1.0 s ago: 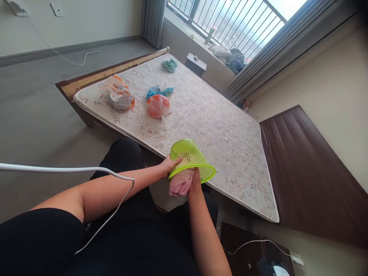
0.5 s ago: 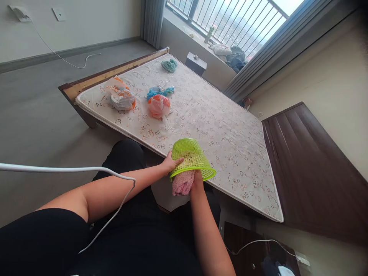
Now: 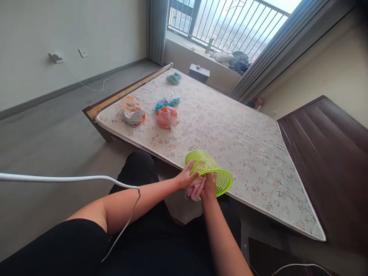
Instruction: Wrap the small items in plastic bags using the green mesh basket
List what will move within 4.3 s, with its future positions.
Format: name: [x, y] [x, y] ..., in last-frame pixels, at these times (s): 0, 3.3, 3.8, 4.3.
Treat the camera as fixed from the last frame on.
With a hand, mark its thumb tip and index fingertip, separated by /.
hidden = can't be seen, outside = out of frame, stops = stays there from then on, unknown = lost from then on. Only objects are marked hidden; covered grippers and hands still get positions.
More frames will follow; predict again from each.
left hand: [201, 173]/[197, 161] [190, 162]/[187, 154] [201, 177]/[200, 166] [196, 171]/[198, 165]
right hand: [207, 170]/[212, 165] [191, 166]/[191, 165] unknown

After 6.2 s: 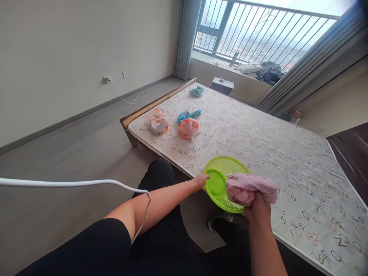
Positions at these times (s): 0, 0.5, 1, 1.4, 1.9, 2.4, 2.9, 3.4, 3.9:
green mesh basket: [224, 182] [249, 188] [244, 175] stops
pink towel: [250, 189] [241, 171] [228, 171] [195, 147] [168, 141] stops
translucent white plastic bag with orange print: [188, 129] [188, 129] [188, 129] [188, 129] [188, 129] [188, 129] [188, 129] [190, 127] [185, 172]
left hand: [213, 177]/[212, 169] [227, 181]/[221, 169] [225, 181]/[219, 164] [191, 147]/[188, 139] [175, 142]/[168, 132] [188, 150]/[189, 143] [199, 146]/[197, 143] [198, 136]/[198, 136] [186, 162]/[184, 164]
right hand: [249, 186]/[253, 181] [233, 174]/[242, 168] [219, 181]/[225, 169] [210, 182]/[202, 171] [202, 187]/[191, 180] [201, 194]/[192, 185] [202, 192]/[194, 184] [199, 191]/[193, 184] [193, 180]/[200, 165]

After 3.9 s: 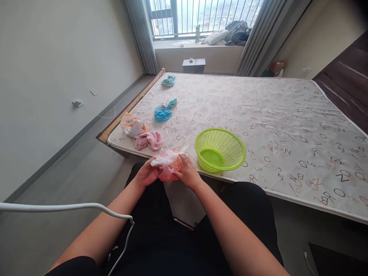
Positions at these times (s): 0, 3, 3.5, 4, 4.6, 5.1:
translucent white plastic bag with orange print: [168, 166] [190, 195] [192, 173] [154, 138] [154, 139] [153, 135]
left hand: [157, 157]/[156, 159] [184, 178]/[189, 181] [167, 163]/[167, 156] [129, 146]/[133, 141] [130, 148]/[139, 140] [126, 151]/[135, 142]

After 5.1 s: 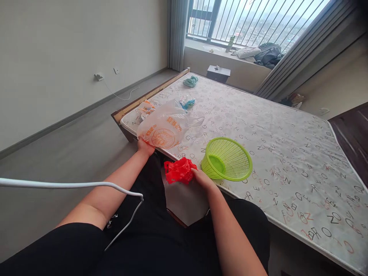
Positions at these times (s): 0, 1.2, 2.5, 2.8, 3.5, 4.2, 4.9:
translucent white plastic bag with orange print: [166, 127] [189, 143] [258, 139] [240, 153] [232, 158] [235, 155] [228, 157]
left hand: [139, 135]/[149, 128] [159, 135]/[170, 135] [211, 121]/[213, 116] [223, 134]/[222, 135] [230, 149]/[229, 144] [208, 134]/[201, 128] [210, 167]/[209, 162]

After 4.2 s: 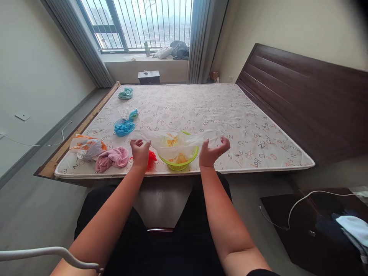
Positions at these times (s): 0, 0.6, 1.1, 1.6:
translucent white plastic bag with orange print: [178, 146] [177, 149] [179, 154] [179, 153]
left hand: [149, 141]/[140, 139] [168, 167]/[165, 163] [169, 166]/[169, 169] [167, 167]/[169, 166]
right hand: [207, 141]/[217, 136] [193, 158]/[191, 159] [197, 161]/[194, 162] [197, 158]/[193, 152]

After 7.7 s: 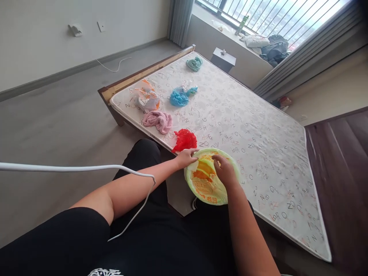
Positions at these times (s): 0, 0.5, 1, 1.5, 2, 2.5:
green mesh basket: [211, 176] [213, 171] [212, 173] [212, 172] [211, 171] [213, 168]
translucent white plastic bag with orange print: [208, 178] [212, 170] [211, 172] [211, 171] [210, 170] [215, 165]
left hand: [198, 159]/[200, 151] [199, 151]/[199, 149] [200, 162]/[202, 157] [202, 161]/[201, 158] unknown
right hand: [214, 160]/[210, 158] [233, 173]/[236, 167] [230, 179]/[231, 170] [231, 177]/[230, 170] [233, 174]/[230, 169] [233, 173]/[231, 167]

